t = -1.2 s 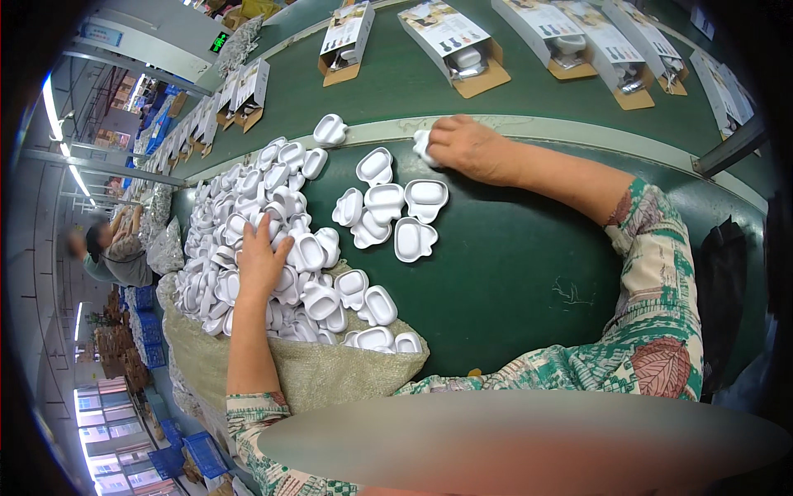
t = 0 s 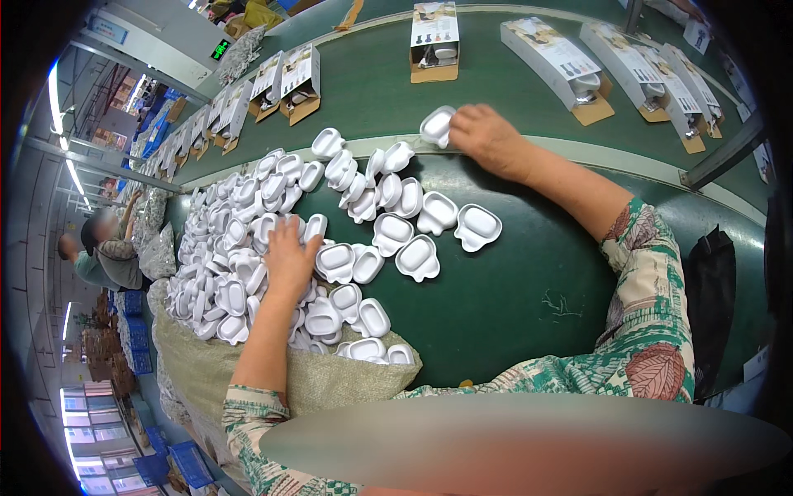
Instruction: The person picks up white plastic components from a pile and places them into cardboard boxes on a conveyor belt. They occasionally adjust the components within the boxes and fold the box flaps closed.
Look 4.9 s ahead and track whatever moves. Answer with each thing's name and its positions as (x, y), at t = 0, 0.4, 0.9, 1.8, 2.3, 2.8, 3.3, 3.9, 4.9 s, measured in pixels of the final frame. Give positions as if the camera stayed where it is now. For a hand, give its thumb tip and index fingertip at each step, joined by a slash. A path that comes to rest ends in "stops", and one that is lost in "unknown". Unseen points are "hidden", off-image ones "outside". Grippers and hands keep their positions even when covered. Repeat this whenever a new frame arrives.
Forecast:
white plastic component: (437, 125) (459, 53) (525, 55) (525, 55) (525, 55) hidden hidden hidden hidden
white plastic component: hidden hidden (387, 153) (414, 120) (484, 63) (531, 58) (531, 58) (531, 58) hidden
white plastic component: (327, 144) (327, 144) (327, 144) (327, 144) (327, 144) (412, 118) (482, 62) (554, 53) (554, 53)
white plastic component: (396, 156) (396, 156) (396, 156) (396, 156) (396, 156) (396, 156) (396, 156) (472, 138) (530, 103)
bunch of white plastic components: (295, 231) (335, 195) (339, 193) (345, 188) (342, 187) (342, 188) (368, 166) (404, 142) (408, 142)
left hand: (317, 238)/(291, 217) (369, 215)/(350, 188) (372, 209)/(352, 186) (372, 205)/(354, 185) (369, 206)/(352, 187) (370, 205)/(350, 187) (389, 188)/(375, 160) (423, 160)/(414, 131) (416, 158)/(411, 132)
right hand: (463, 143)/(459, 137) (473, 60)/(471, 56) (370, 121)/(348, 123) (432, 129)/(427, 122) (499, 67)/(497, 65) (430, 119)/(426, 109) (482, 69)/(488, 64) (492, 151)/(483, 142) (548, 117)/(546, 113)

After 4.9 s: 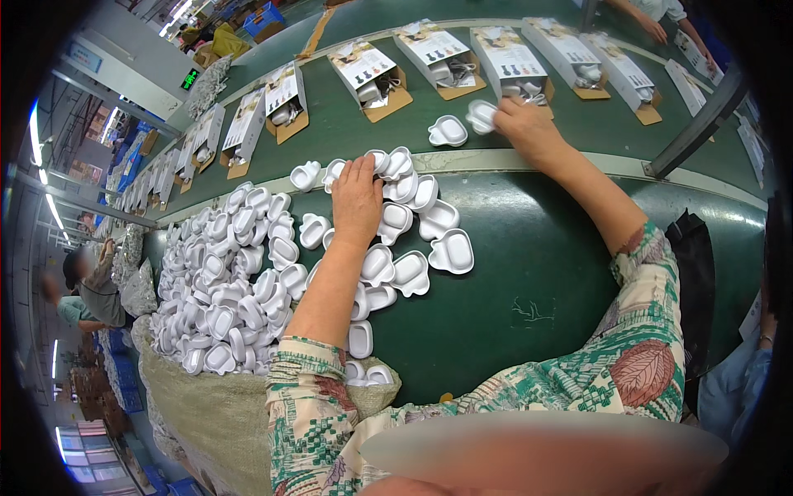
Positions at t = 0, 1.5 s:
right hand: (504, 127)/(502, 124) (416, 164)/(408, 161)

